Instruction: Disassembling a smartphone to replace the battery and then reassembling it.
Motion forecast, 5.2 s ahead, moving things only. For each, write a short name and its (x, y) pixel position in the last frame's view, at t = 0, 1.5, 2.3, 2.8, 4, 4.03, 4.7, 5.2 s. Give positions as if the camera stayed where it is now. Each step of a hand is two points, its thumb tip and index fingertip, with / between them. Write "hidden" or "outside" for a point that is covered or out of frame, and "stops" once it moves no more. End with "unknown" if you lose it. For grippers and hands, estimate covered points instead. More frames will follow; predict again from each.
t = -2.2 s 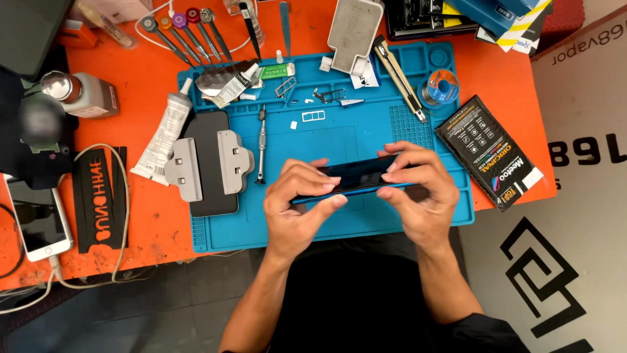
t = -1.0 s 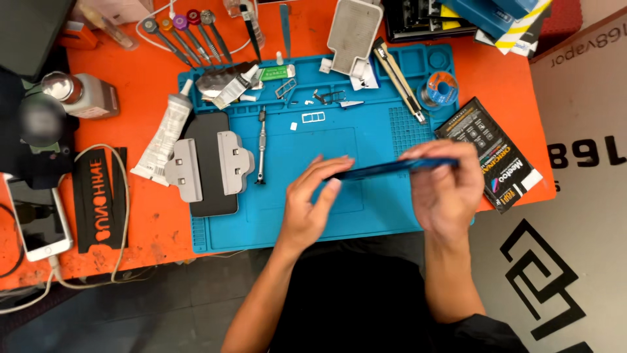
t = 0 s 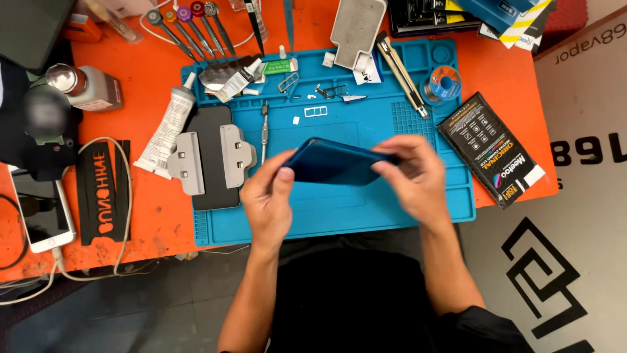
blue smartphone with black screen: (338, 163) (374, 165) (370, 162) stops
silver precision screwdriver: (265, 137) (263, 133) (315, 156) (312, 156) (299, 156) (299, 156) (297, 156) (340, 192)
left hand: (281, 173)/(292, 158) (267, 157)/(260, 154) (314, 162)/(308, 156) (311, 161)/(292, 154) (294, 159)/(272, 146) (294, 160)/(272, 146) (292, 160)/(269, 146) (350, 198)/(341, 190)
right hand: (373, 163)/(383, 142) (357, 178)/(339, 143) (357, 164)/(361, 140) (355, 147)/(353, 142) (360, 150)/(367, 156) (360, 150)/(368, 156) (387, 131)/(390, 126) (404, 130)/(405, 124)

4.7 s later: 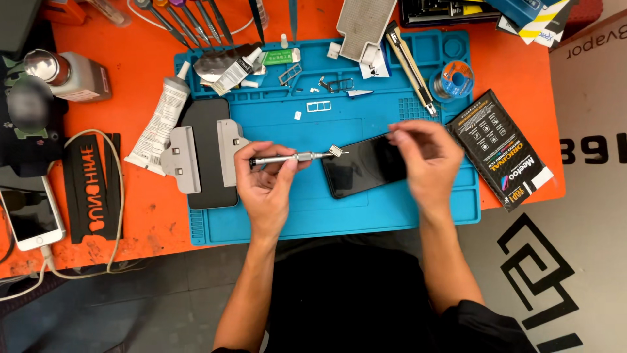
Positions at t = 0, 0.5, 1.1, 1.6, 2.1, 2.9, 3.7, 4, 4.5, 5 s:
blue smartphone with black screen: (370, 164) (370, 164) (370, 164) (370, 164) (370, 164) (370, 164) (374, 163) (380, 173) (380, 180) (379, 180)
silver precision screwdriver: (298, 157) (343, 197) (337, 189) (293, 171) (293, 173) (295, 175) (276, 175) (269, 184) (295, 195) (297, 196)
left hand: (293, 160)/(268, 144) (353, 200)/(345, 193) (340, 190)/(326, 180) (287, 170)/(261, 159) (291, 174)/(264, 167) (291, 177)/(266, 173) (272, 177)/(239, 165) (267, 185)/(224, 175) (302, 196)/(266, 193) (303, 196)/(269, 193)
right hand: (394, 130)/(397, 124) (412, 129)/(412, 123) (399, 135)/(394, 133) (343, 173)/(340, 168) (346, 168)/(346, 170) (347, 171)/(350, 171) (337, 201)/(335, 154) (348, 214)/(367, 143) (360, 223)/(364, 150) (358, 221)/(362, 150)

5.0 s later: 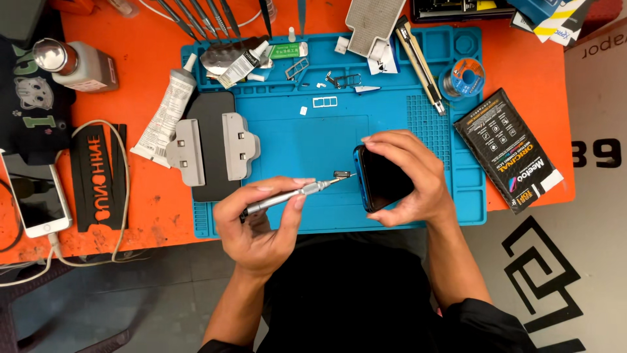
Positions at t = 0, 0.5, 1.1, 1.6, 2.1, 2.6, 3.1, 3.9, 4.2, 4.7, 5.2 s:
silver precision screwdriver: (300, 191) (299, 193) (293, 171) (300, 171) (295, 176) (305, 195) (305, 197) (302, 196) (302, 195) (298, 190) (291, 188)
left hand: (306, 192)/(272, 187) (304, 193)/(270, 189) (280, 160)/(256, 159) (288, 161)/(264, 158) (286, 169)/(257, 167) (312, 196)/(282, 196) (307, 198)/(296, 193) (320, 209)/(290, 193) (313, 196)/(288, 194) (304, 192)/(282, 187) (295, 186)/(279, 186)
right hand: (360, 219)/(367, 147) (357, 219)/(365, 147) (360, 223)/(367, 152) (361, 223)/(368, 152) (361, 224)/(367, 151) (359, 223)/(364, 152) (353, 220)/(359, 151) (360, 223)/(363, 151) (357, 222)/(360, 151) (352, 218)/(357, 153) (341, 211)/(349, 153)

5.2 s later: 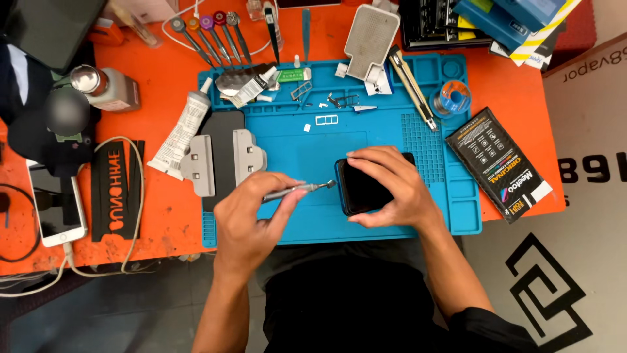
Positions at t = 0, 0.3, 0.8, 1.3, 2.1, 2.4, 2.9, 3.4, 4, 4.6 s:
silver precision screwdriver: (298, 190) (290, 185) (280, 173) (289, 175) (293, 179) (293, 180) (285, 176) (285, 178) (287, 179) (266, 182)
left hand: (302, 189)/(287, 188) (292, 184)/(278, 181) (281, 175)/(262, 164) (290, 175)/(264, 159) (297, 179)/(276, 169) (297, 179)/(276, 170) (285, 177)/(257, 167) (284, 179)/(256, 170) (287, 181)/(260, 172) (264, 182)/(230, 170)
right hand: (343, 215)/(349, 162) (339, 212)/(346, 159) (331, 203)/(339, 156) (328, 195)/(333, 160) (325, 174)/(325, 176) (328, 171)/(327, 174) (338, 166)/(342, 181) (330, 175)/(335, 176) (330, 174)/(334, 176) (334, 205)/(328, 153)

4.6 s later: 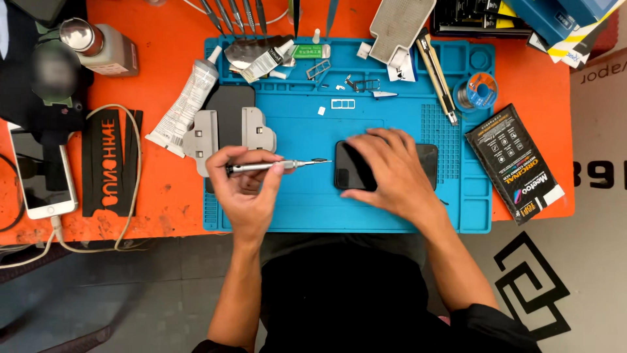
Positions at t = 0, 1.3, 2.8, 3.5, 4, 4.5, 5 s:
silver precision screwdriver: (280, 165) (309, 198) (304, 192) (306, 178) stops
left hand: (279, 165)/(242, 149) (318, 200)/(283, 194) (311, 196)/(273, 188) (304, 180)/(270, 167) (305, 174)/(272, 163) stops
right hand: (346, 193)/(347, 139) (358, 212)/(376, 149) stops

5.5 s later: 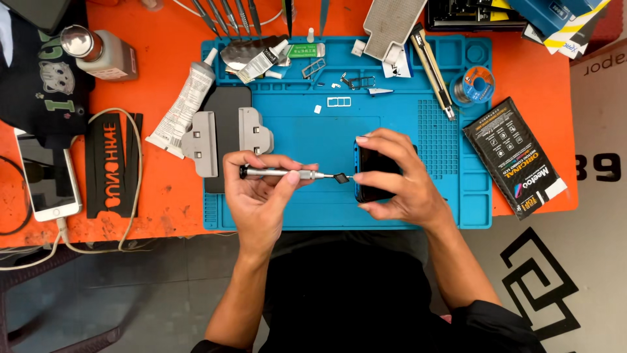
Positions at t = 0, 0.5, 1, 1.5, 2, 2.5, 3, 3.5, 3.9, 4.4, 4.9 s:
blue smartphone with black screen: (380, 172) (398, 176) (379, 184) stops
silver precision screwdriver: (297, 175) (302, 175) (315, 194) (316, 196) (314, 197) (310, 197) (311, 195) (311, 195) (309, 196) (311, 195) (316, 191)
left hand: (295, 172)/(260, 165) (298, 178)/(261, 163) (311, 200)/(262, 185) (315, 202)/(267, 192) (315, 203)/(267, 195) (310, 202)/(261, 194) (310, 200)/(260, 190) (311, 201)/(262, 193) (309, 201)/(259, 193) (310, 200)/(260, 189) (315, 195)/(268, 180)
right hand: (358, 205)/(353, 178) (404, 221)/(385, 172) (395, 232)/(383, 174) (400, 230)/(396, 184) (400, 231)/(379, 191) (398, 232)/(378, 189) (397, 231)/(384, 180) (398, 232)/(379, 187) (398, 232)/(377, 189) (399, 233)/(382, 186) (397, 231)/(384, 182)

